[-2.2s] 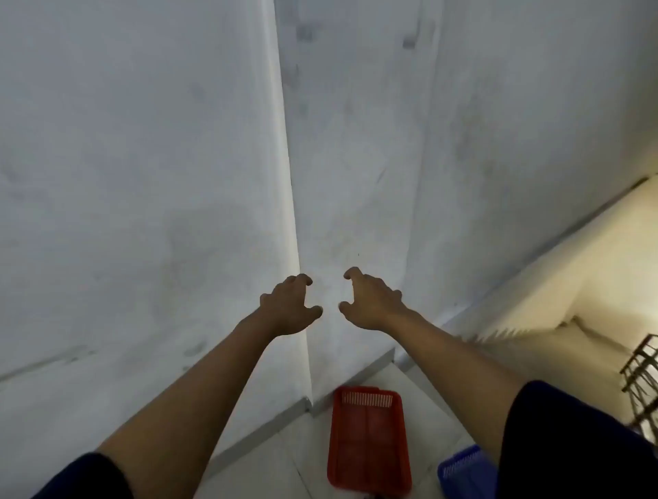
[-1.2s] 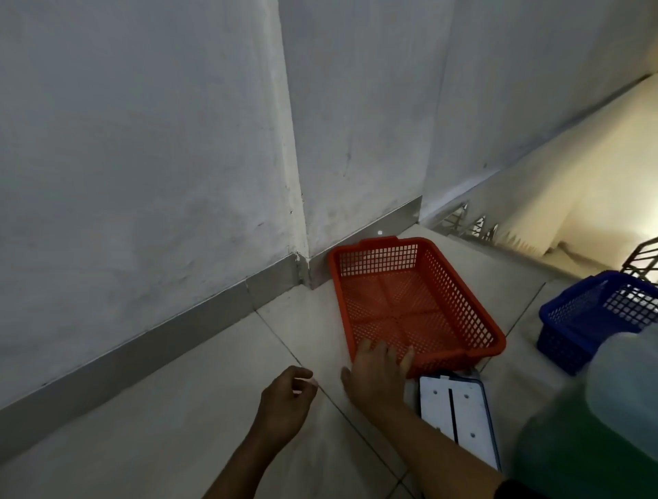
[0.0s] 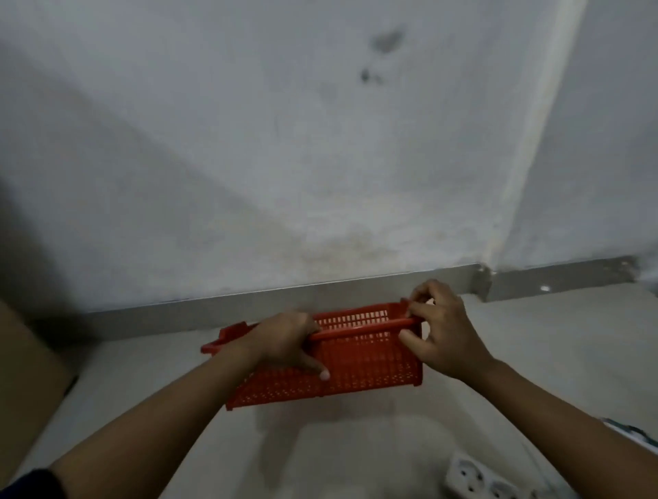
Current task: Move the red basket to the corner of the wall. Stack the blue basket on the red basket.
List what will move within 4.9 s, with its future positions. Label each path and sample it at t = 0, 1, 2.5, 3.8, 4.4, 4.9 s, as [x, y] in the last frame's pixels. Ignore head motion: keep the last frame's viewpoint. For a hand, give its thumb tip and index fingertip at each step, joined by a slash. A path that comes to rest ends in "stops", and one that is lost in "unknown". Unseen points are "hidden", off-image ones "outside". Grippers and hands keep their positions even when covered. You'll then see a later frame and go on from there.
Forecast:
red plastic basket: [324, 355] [176, 353] hidden hidden [245, 362] [245, 362]
blue plastic basket: hidden hidden outside outside [491, 236] [256, 306]
left hand: [329, 374]/[318, 351] [230, 402]/[238, 358] unknown
right hand: [400, 326]/[409, 327] [274, 378]/[274, 349] outside unknown

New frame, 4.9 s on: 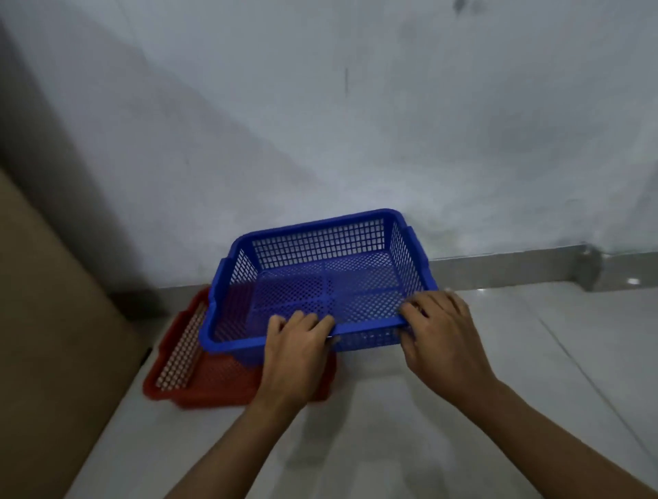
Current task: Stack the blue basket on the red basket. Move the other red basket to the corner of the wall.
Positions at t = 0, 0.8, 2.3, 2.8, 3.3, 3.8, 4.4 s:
blue plastic basket: [319, 286] [213, 342] hidden hidden hidden hidden hidden
left hand: [332, 337]/[328, 336] [235, 380]/[221, 386] unknown
right hand: [405, 335]/[403, 315] [296, 362]/[293, 355] unknown

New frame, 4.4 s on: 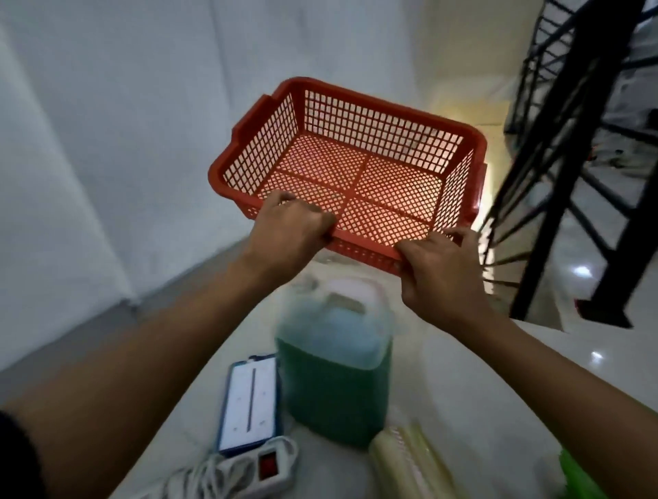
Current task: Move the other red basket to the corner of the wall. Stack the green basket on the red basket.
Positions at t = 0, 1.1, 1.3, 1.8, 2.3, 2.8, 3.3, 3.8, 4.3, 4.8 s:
red plastic basket: [352, 177] outside outside outside stops
green plastic basket: [578, 478] [578, 478] [578, 478] [578, 478] [578, 478] [578, 478] outside outside [270, 178] outside
left hand: [337, 235]/[327, 228] outside outside [116, 409]/[130, 392] outside/[372, 480] outside outside [528, 371]/[537, 361] [218, 250]/[215, 239] outside
right hand: [403, 274]/[405, 257] [19, 471]/[25, 443] [34, 473]/[41, 446] [118, 421]/[134, 396] outside/[399, 498] outside outside outside [308, 261]/[322, 244] [43, 417]/[11, 371]

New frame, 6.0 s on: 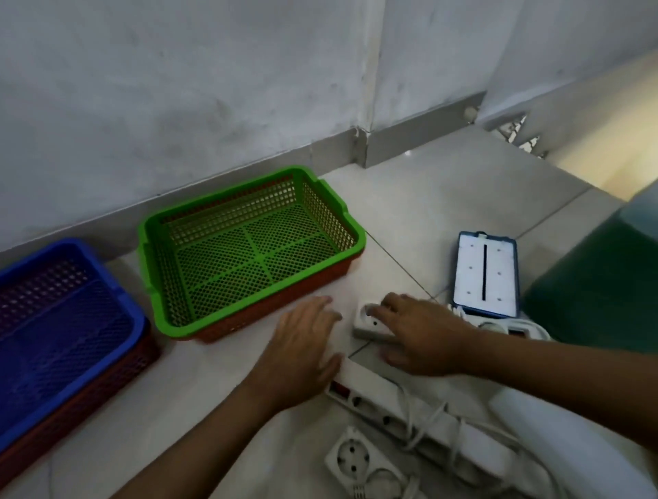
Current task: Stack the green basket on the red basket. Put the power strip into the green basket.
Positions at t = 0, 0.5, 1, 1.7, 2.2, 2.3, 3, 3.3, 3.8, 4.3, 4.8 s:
long white power strip: [432, 429] [450, 438] [328, 294] [251, 261] [276, 269] [277, 267] [263, 277] stops
white power strip with thickly coiled cord: [452, 325] [452, 325] [452, 325] [452, 325] [452, 325] [452, 325] [428, 335] [425, 339] [337, 233] [260, 234] [256, 245]
left hand: [342, 355]/[338, 319] [387, 414]/[383, 374] [317, 317]/[310, 279] [226, 257]/[223, 262] [261, 279]/[245, 267] [287, 269]/[272, 250] [407, 346]/[413, 296] [401, 350]/[404, 305] [307, 270]/[290, 225] [236, 267]/[215, 228] [237, 261]/[223, 244]
right hand: [370, 347]/[362, 302] [425, 445]/[396, 383] [358, 299]/[353, 257] [328, 249]/[305, 215] [338, 266]/[324, 254] [355, 276]/[340, 247] [462, 362]/[434, 295] [462, 367]/[429, 301] [380, 249]/[369, 203] [283, 242]/[281, 211] [274, 250]/[275, 215]

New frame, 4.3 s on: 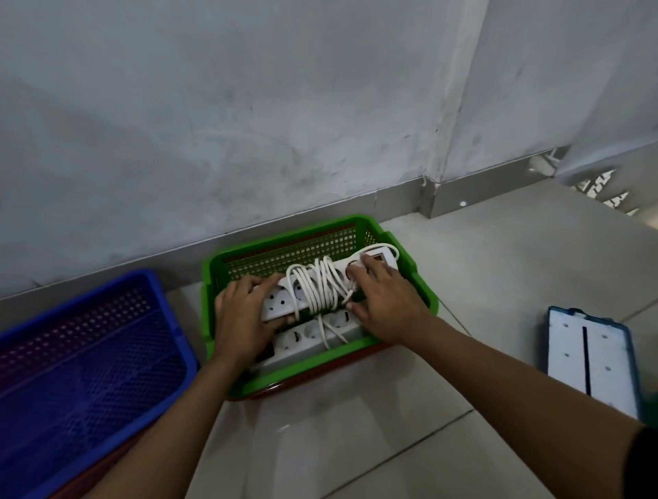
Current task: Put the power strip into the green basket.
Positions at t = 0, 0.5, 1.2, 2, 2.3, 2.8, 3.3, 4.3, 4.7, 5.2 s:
short white power strip: outside outside outside outside [443, 468] [349, 297] [302, 255] [307, 261] stops
left hand: [293, 319]/[277, 275] [294, 311]/[281, 289] outside/[456, 482] outside outside/[399, 440] [333, 346]/[303, 307] [280, 284]/[263, 251] [390, 298]/[371, 263] [636, 424]/[634, 361] outside
right hand: [346, 299]/[347, 265] [334, 305]/[339, 266] outside/[431, 469] outside outside/[472, 421] [420, 304]/[417, 242] [332, 271]/[327, 235] [454, 328]/[445, 290] outside/[656, 431] outside

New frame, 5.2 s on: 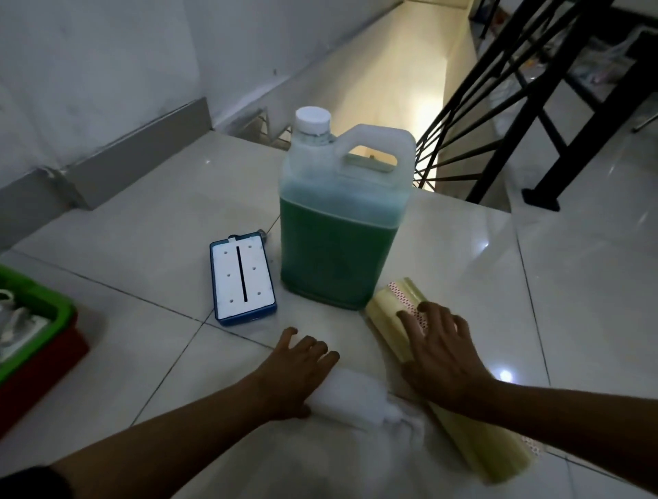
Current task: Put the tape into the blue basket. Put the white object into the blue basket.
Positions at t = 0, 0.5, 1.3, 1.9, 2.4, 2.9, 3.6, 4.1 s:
stack of clear tape rolls: [447, 381] [456, 389] outside hidden hidden hidden hidden hidden
white pump bottle: [352, 399] [352, 399] [352, 399] hidden hidden hidden [331, 393] [236, 364]
left hand: [313, 405]/[339, 345] [339, 406]/[330, 347] outside unknown
right hand: [399, 373]/[402, 319] [398, 379]/[431, 308] outside unknown

